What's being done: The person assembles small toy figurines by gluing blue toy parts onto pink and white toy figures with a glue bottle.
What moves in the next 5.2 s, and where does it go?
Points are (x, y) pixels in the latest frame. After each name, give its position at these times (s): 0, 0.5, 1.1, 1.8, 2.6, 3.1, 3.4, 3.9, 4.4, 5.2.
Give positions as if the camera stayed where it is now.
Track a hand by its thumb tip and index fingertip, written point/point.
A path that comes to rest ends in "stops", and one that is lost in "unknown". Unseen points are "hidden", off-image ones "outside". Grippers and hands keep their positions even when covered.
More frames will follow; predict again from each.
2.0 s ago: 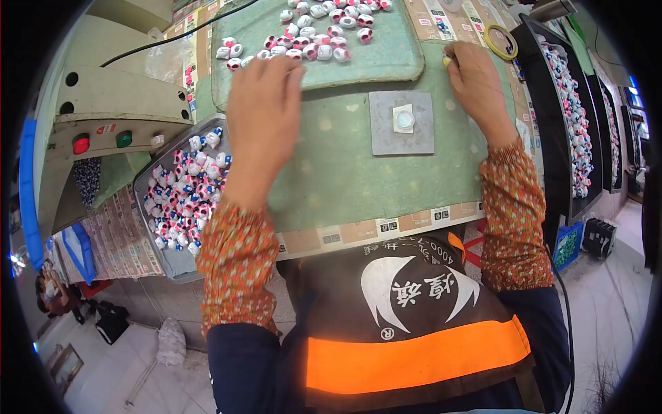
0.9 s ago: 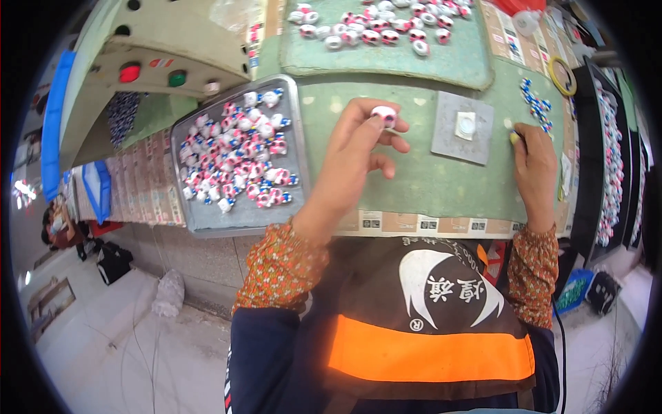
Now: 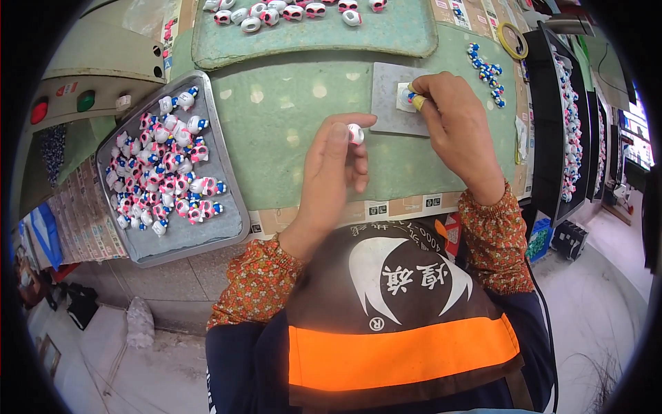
pink and white toy head: (355, 134) (355, 138) (351, 149) (354, 146) (356, 181) (362, 206) (356, 218) hidden hidden hidden
small blue toy body: (411, 96) (414, 96) (359, 153) (366, 147) (369, 182) (380, 216) (371, 222) hidden hidden hidden
left hand: (339, 122)/(370, 122) (334, 123)/(366, 126) (332, 139)/(354, 141) (342, 138)/(358, 137) (358, 194)/(353, 160) (365, 219)/(360, 189) (358, 227)/(356, 199) (175, 234)/(172, 218) (182, 188)/(169, 170) (207, 184)/(185, 153)
right hand: (429, 102)/(420, 89) (430, 99)/(425, 86) (375, 159)/(374, 147) (372, 156)/(376, 142) (377, 192)/(377, 173) (391, 222)/(394, 212) (384, 229)/(388, 218) (453, 168)/(456, 161) (449, 163)/(452, 157) (443, 171)/(449, 165)

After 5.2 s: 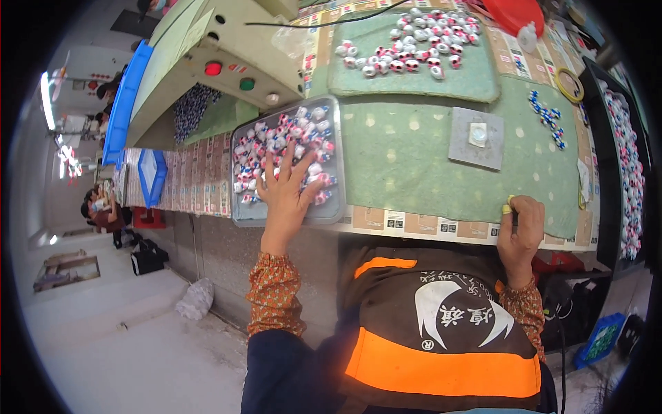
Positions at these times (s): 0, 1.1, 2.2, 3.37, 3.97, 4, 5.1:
left hand: (319, 183)/(308, 155) (415, 211)/(411, 186) (393, 203)/(401, 195) (387, 214)/(388, 196) (398, 202)/(402, 195) (399, 200)/(403, 195) (400, 196)/(405, 188)

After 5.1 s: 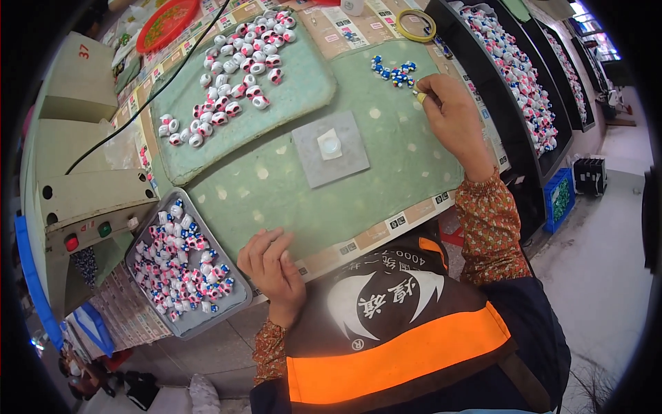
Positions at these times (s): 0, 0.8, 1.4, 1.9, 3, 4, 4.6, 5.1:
pink and white toy head: hidden hidden hidden (260, 147) (301, 199) (306, 191) (309, 197) (308, 206)
small blue toy body: hidden hidden (394, 122) (384, 128) (336, 142) (335, 148) (315, 194) (318, 204)
left hand: (286, 251)/(287, 236) (251, 196)/(253, 181) (271, 100)/(250, 100) (258, 156)/(265, 142) (282, 196)/(314, 183) (288, 190)/(312, 180) (290, 197)/(312, 186) (292, 206)/(312, 193)
right hand: (425, 97)/(422, 90) (396, 98)/(401, 89) (402, 128)/(399, 114) (395, 132)/(392, 120) (350, 142)/(344, 134) (344, 151)/(343, 144) (325, 194)/(323, 190) (327, 207)/(326, 201)

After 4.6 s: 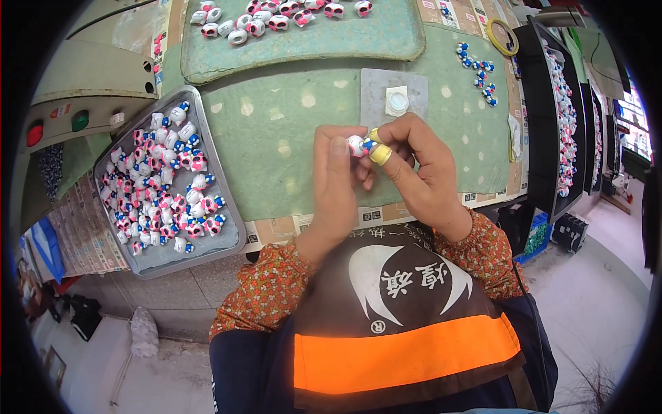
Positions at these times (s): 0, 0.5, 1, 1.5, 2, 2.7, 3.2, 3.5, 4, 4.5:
pink and white toy head: (356, 146) (355, 154) (361, 151) (357, 159) (363, 156) (365, 151) (365, 158) (363, 160) (360, 159) (135, 175)
small blue toy body: (369, 145) (364, 157) (370, 145) (365, 158) (375, 159) (377, 160) (376, 159) (375, 159) (371, 159) hidden
left hand: (337, 137)/(362, 135) (341, 148)/(360, 142) (346, 137)/(362, 141) (343, 152)/(355, 148) (353, 150)/(362, 146) (362, 161)/(368, 137) (364, 158)/(366, 145) (357, 155)/(363, 153) (359, 156)/(366, 151) (139, 180)/(130, 156)
right hand: (382, 149)/(380, 144) (372, 163)/(376, 157) (380, 151)/(379, 147) (372, 161)/(378, 160) (387, 165)/(387, 151) (388, 174)/(392, 151) (387, 167)/(387, 156) (382, 167)/(382, 163) (383, 163)/(385, 162) (475, 73)/(475, 65)

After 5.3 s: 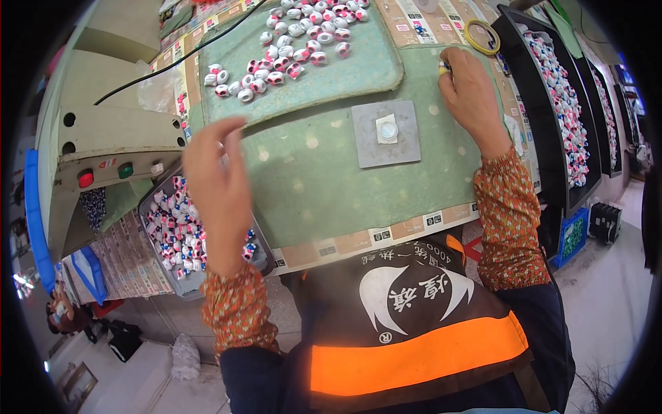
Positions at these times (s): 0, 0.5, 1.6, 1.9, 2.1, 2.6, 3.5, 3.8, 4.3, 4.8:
pink and white toy head: hidden hidden (339, 163) (349, 173) (348, 176) (352, 179) (354, 184) (352, 189) (337, 184) (189, 211)
small blue toy body: (443, 64) (447, 130) (428, 131) (422, 131) (402, 131) (391, 129) (361, 186) (359, 191) (346, 185) hidden
left hand: (235, 135)/(239, 123) (325, 63)/(313, 53) (333, 168)/(334, 143) (347, 176)/(354, 157) (348, 181)/(358, 164) (335, 173)/(362, 163) (338, 182)/(357, 172) (339, 188)/(354, 179) (323, 177)/(343, 172) (176, 207)/(180, 201)
right hand: (447, 73)/(445, 60) (455, 140)/(451, 125) (451, 135)/(445, 118) (431, 134)/(430, 126) (411, 135)/(410, 124) (406, 132)/(399, 121) (373, 192)/(372, 182) (368, 200)/(370, 191) (367, 188)/(371, 177) (467, 69)/(462, 58)

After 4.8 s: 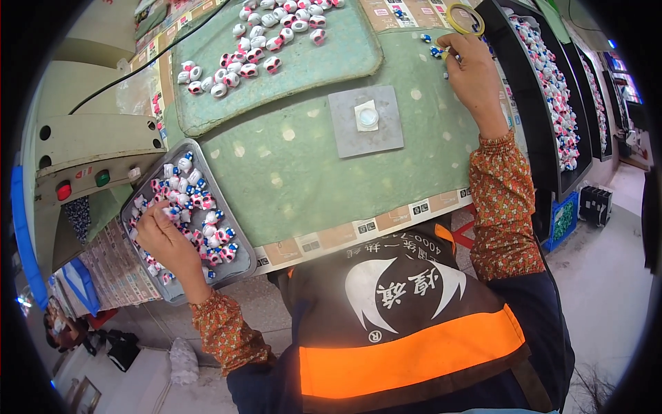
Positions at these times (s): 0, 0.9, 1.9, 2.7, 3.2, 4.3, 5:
pink and white toy head: hidden hidden (318, 176) (331, 163) (334, 172) (324, 173) hidden
small blue toy body: hidden (432, 71) (370, 116) (347, 158) (342, 172) (333, 173) hidden
left hand: (157, 209)/(161, 202) (284, 69)/(267, 63) (302, 169)/(327, 159) (313, 161)/(337, 147) (320, 170)/(342, 155) (308, 167)/(325, 163) (162, 193)/(152, 184)
right hand: (451, 53)/(445, 43) (439, 77)/(436, 66) (387, 118)/(378, 110) (362, 162)/(360, 151) (352, 178)/(353, 170) (354, 174)/(358, 166) (433, 39)/(431, 29)

